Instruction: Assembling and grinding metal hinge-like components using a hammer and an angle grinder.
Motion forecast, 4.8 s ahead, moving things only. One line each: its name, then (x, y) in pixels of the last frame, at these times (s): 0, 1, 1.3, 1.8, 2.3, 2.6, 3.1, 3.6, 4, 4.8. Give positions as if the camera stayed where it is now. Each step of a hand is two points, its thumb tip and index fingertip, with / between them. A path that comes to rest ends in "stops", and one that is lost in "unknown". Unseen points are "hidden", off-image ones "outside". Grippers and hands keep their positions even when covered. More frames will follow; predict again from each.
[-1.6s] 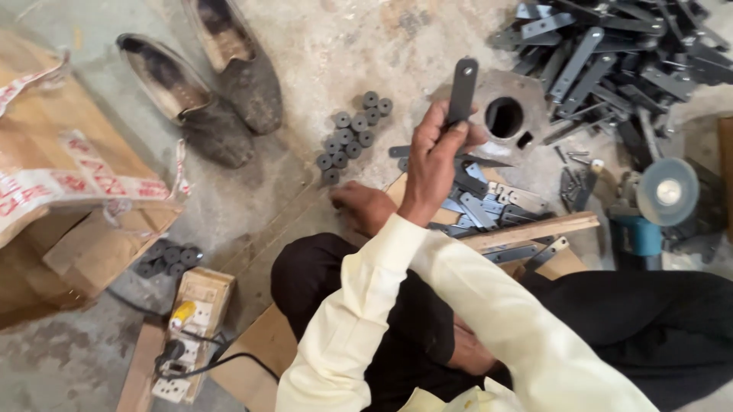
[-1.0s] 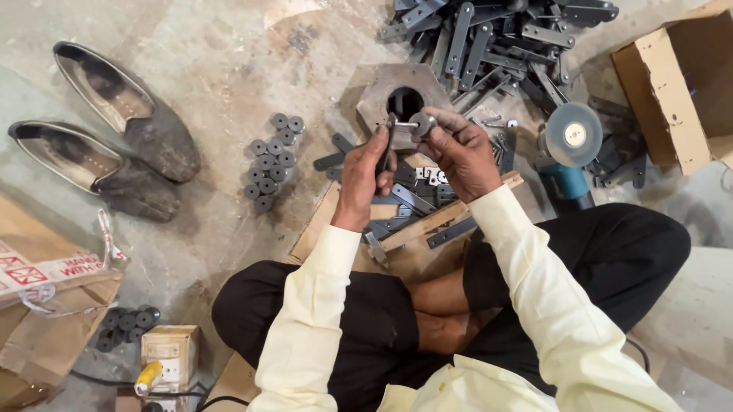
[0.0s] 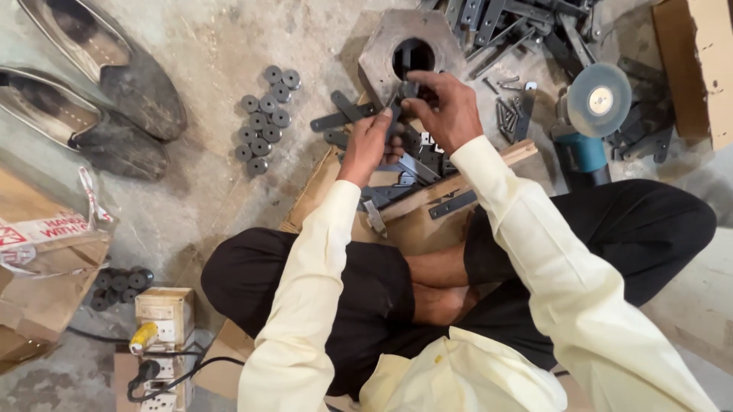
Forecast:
flat metal strip with holes: hidden hidden hidden (436, 135) (425, 128) (425, 118) (419, 101) (401, 120) (393, 103) (392, 104)
wooden-handled hammer: (441, 190) (441, 190) (441, 190) (441, 190) (441, 190) (441, 190) (441, 190) (441, 190) (441, 190) (476, 181)
left hand: (385, 107)/(401, 130) (383, 111)/(389, 128) (387, 112)/(392, 130) (387, 114)/(396, 131) (389, 113)/(396, 128) (389, 115)/(397, 130) (390, 115)/(397, 129) (389, 116)/(392, 123) (390, 110)/(385, 115) (390, 112)/(384, 132)
right hand: (409, 101)/(415, 74) (374, 199)/(370, 186) (378, 193)/(377, 179) (459, 110)/(423, 116) (449, 100)/(407, 111) (427, 105)/(420, 110) (421, 93)/(423, 97) (403, 104)/(407, 115) (402, 96)/(405, 111) (456, 207)/(449, 181)

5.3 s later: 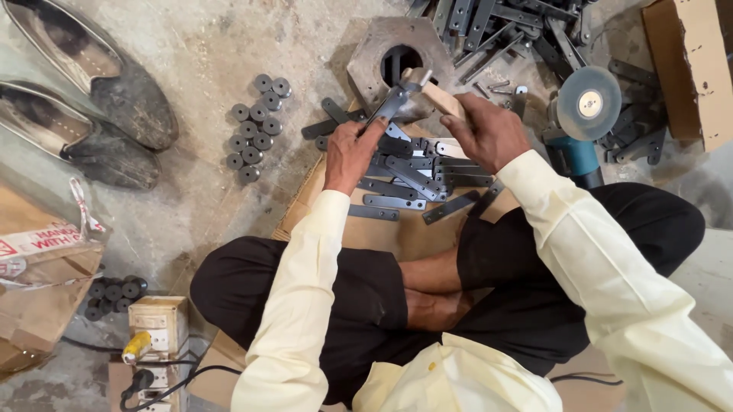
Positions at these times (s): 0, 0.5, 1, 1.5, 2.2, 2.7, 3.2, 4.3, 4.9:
wooden-handled hammer: (452, 109) (433, 176) (465, 200) stops
teal angle grinder: (575, 142) (575, 142) (575, 142) (578, 131) (612, 88) (565, 74) (510, 90) (500, 93) (498, 95)
left hand: (381, 119)/(373, 147) (376, 112)/(374, 137) (377, 118)/(377, 139) (376, 125)/(380, 137) (381, 128)/(385, 139) (377, 123)/(381, 136) stops
right hand: (449, 117)/(454, 95) (433, 193)/(436, 167) (630, 127)/(628, 129) (579, 166)/(576, 154) (621, 99)/(591, 83) (567, 88)/(557, 74) (506, 123)/(539, 82) (495, 128)/(524, 84) (493, 128)/(524, 90)

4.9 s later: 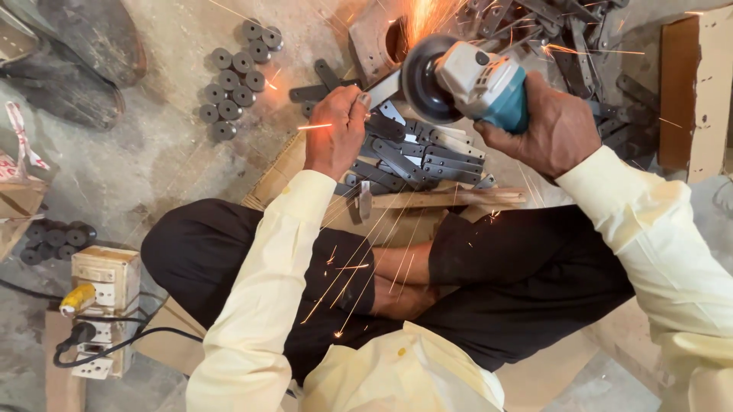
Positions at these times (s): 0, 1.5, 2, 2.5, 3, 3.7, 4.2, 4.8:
flat metal strip with holes: (383, 88) (387, 85) (383, 88) (393, 84) (386, 77) (389, 75) (385, 79) (392, 81)
teal angle grinder: (495, 94) (517, 92) (496, 100) (586, 82) (607, 161) (590, 161) (586, 156) (586, 156)
right hand: (481, 129)/(523, 94) (503, 126)/(553, 96) (484, 134)/(527, 100) (565, 112)/(599, 67) (616, 172)/(570, 171) (548, 201)/(568, 184) (606, 186)/(612, 184) (434, 201)/(434, 185)

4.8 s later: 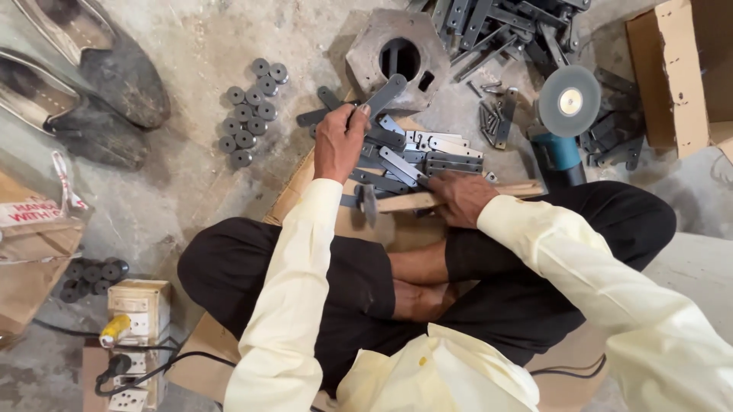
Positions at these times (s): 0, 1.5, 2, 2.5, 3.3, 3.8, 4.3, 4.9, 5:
flat metal strip with holes: (383, 97) (380, 101) (380, 98) (378, 96) (383, 101) (380, 100) (379, 98) (331, 70) (330, 67)
wooden-handled hammer: (441, 198) (477, 97) (484, 112) (464, 90) (500, 99) (458, 98) (476, 106) (440, 152) (436, 176)
left hand: (364, 105)/(362, 122) (360, 108)/(357, 119) (361, 110)/(358, 124) (361, 107)/(359, 121) (366, 112)/(356, 122) (362, 109)/(359, 122) (362, 108)/(358, 123) (325, 87)/(337, 105) (318, 85)/(331, 104)
right hand: (438, 204)/(436, 188) (470, 122)/(476, 111) (471, 132)/(478, 115) (464, 122)/(476, 114) (481, 126)/(488, 105) (461, 128)/(471, 120) (467, 131)/(480, 119) (447, 166)/(453, 146) (438, 188)/(436, 165)

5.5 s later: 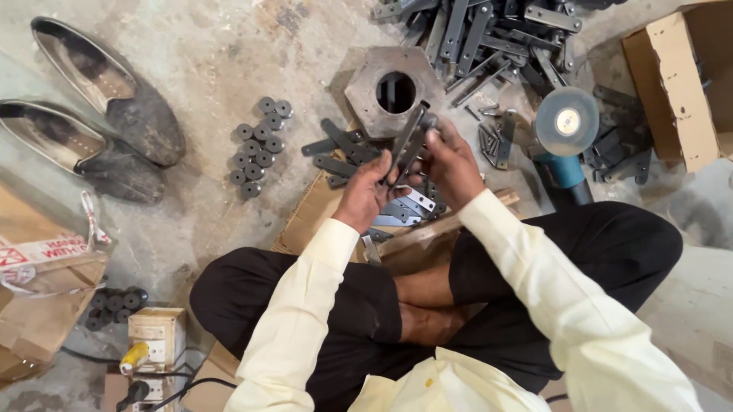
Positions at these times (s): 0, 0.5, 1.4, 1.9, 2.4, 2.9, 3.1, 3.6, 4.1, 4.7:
wooden-handled hammer: (433, 231) (433, 231) (433, 231) (433, 231) (433, 231) (433, 231) (433, 231) (433, 231) (444, 220) (442, 117)
flat metal strip with holes: hidden (343, 163) (342, 170) (374, 132) (379, 131) (379, 129) (378, 129) (377, 132) (382, 131) (382, 128)
small metal pin: hidden hidden hidden hidden (460, 96) (396, 102) stops
left hand: (381, 151)/(388, 177) (308, 108)/(314, 105) (321, 125)/(318, 122) (375, 146)/(385, 154) (373, 139)/(388, 155) (377, 143)/(387, 153) (378, 142)/(387, 153) (377, 143)/(387, 153) (373, 132)/(386, 150) (374, 139)/(381, 151)

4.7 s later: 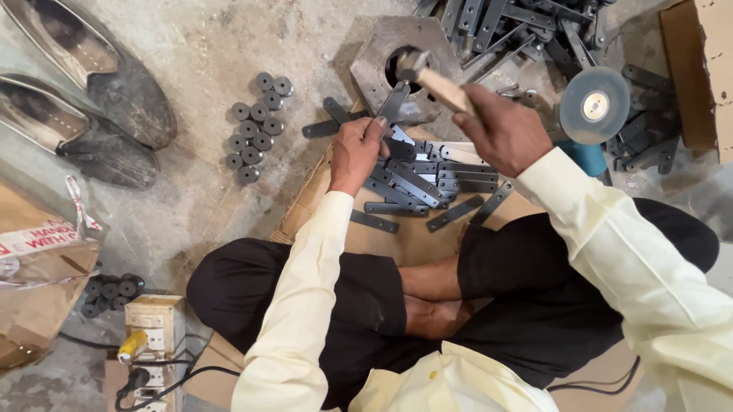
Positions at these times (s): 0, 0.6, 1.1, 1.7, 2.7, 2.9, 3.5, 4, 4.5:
wooden-handled hammer: (456, 98) (493, 71) (508, 102) (472, 88) (463, 92) (520, 88) (454, 96) (488, 89) (458, 99)
right hand: (470, 111)/(472, 85) (481, 100)/(488, 93) (486, 115)/(489, 97) (462, 118)/(479, 103) (460, 121)/(478, 109) (491, 122)/(505, 120) (458, 124)/(477, 114) (465, 116)/(480, 102) (453, 125)/(471, 115)

